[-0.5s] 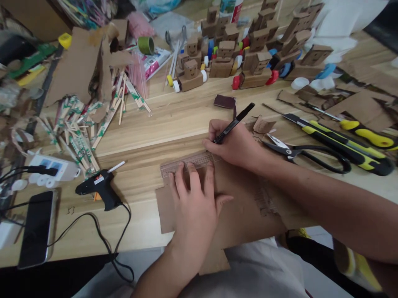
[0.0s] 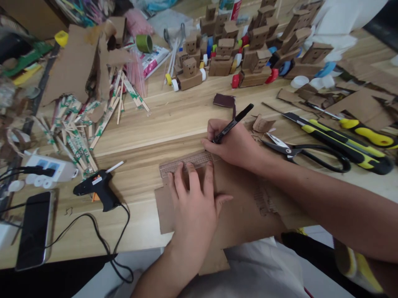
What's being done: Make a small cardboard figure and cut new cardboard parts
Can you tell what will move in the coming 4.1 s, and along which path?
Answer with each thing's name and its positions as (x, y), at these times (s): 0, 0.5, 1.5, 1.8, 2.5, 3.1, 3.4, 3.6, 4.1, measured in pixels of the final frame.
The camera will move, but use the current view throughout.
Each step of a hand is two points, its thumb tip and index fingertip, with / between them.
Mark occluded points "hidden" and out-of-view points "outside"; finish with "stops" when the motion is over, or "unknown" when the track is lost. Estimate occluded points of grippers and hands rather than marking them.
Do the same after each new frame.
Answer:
black marker pen: (233, 123) (236, 125) (233, 125) (234, 124) (234, 125) (244, 119) (235, 123) (231, 125) (248, 126)
right hand: (205, 142)/(213, 141) (204, 140)/(214, 139) (204, 142)/(213, 142) (204, 141)/(213, 141) (203, 142)/(212, 141) (204, 136)/(217, 137) (204, 141)/(215, 141) (202, 141)/(213, 141) (204, 130)/(211, 134)

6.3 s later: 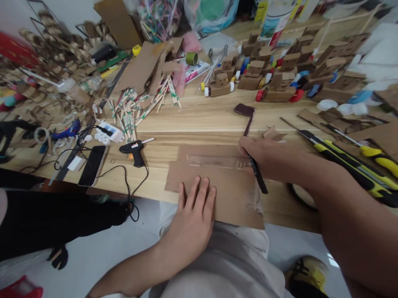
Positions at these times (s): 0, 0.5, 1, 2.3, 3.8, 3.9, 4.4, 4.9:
clear plastic ruler: (220, 162) hidden hidden (216, 155) stops
notched brown cardboard sheet: (223, 186) (207, 197) (203, 206) (196, 204) stops
black marker pen: (256, 171) hidden hidden (244, 178) (244, 179) stops
left hand: (210, 215)/(214, 188) (161, 200)/(191, 196) (212, 198)/(211, 168) (201, 214)/(208, 181) (201, 214)/(209, 181) (202, 214)/(208, 181) (208, 214)/(209, 172) (208, 213)/(210, 174)

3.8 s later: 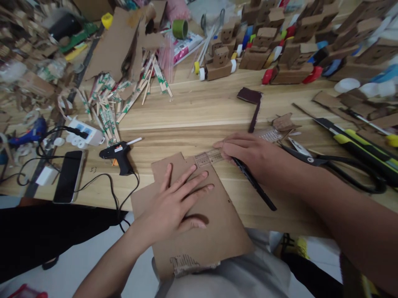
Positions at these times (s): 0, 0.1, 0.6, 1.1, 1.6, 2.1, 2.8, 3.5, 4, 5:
left hand: (205, 226)/(211, 186) (206, 226)/(211, 186) (213, 225)/(211, 175) stops
right hand: (225, 156)/(223, 165) (225, 156)/(222, 166) (227, 156)/(221, 166) (227, 156)/(221, 166) (228, 155)/(219, 165) (227, 154)/(220, 165) (228, 153)/(219, 165) (229, 155)/(219, 165) (229, 155)/(214, 162) (230, 154)/(216, 162)

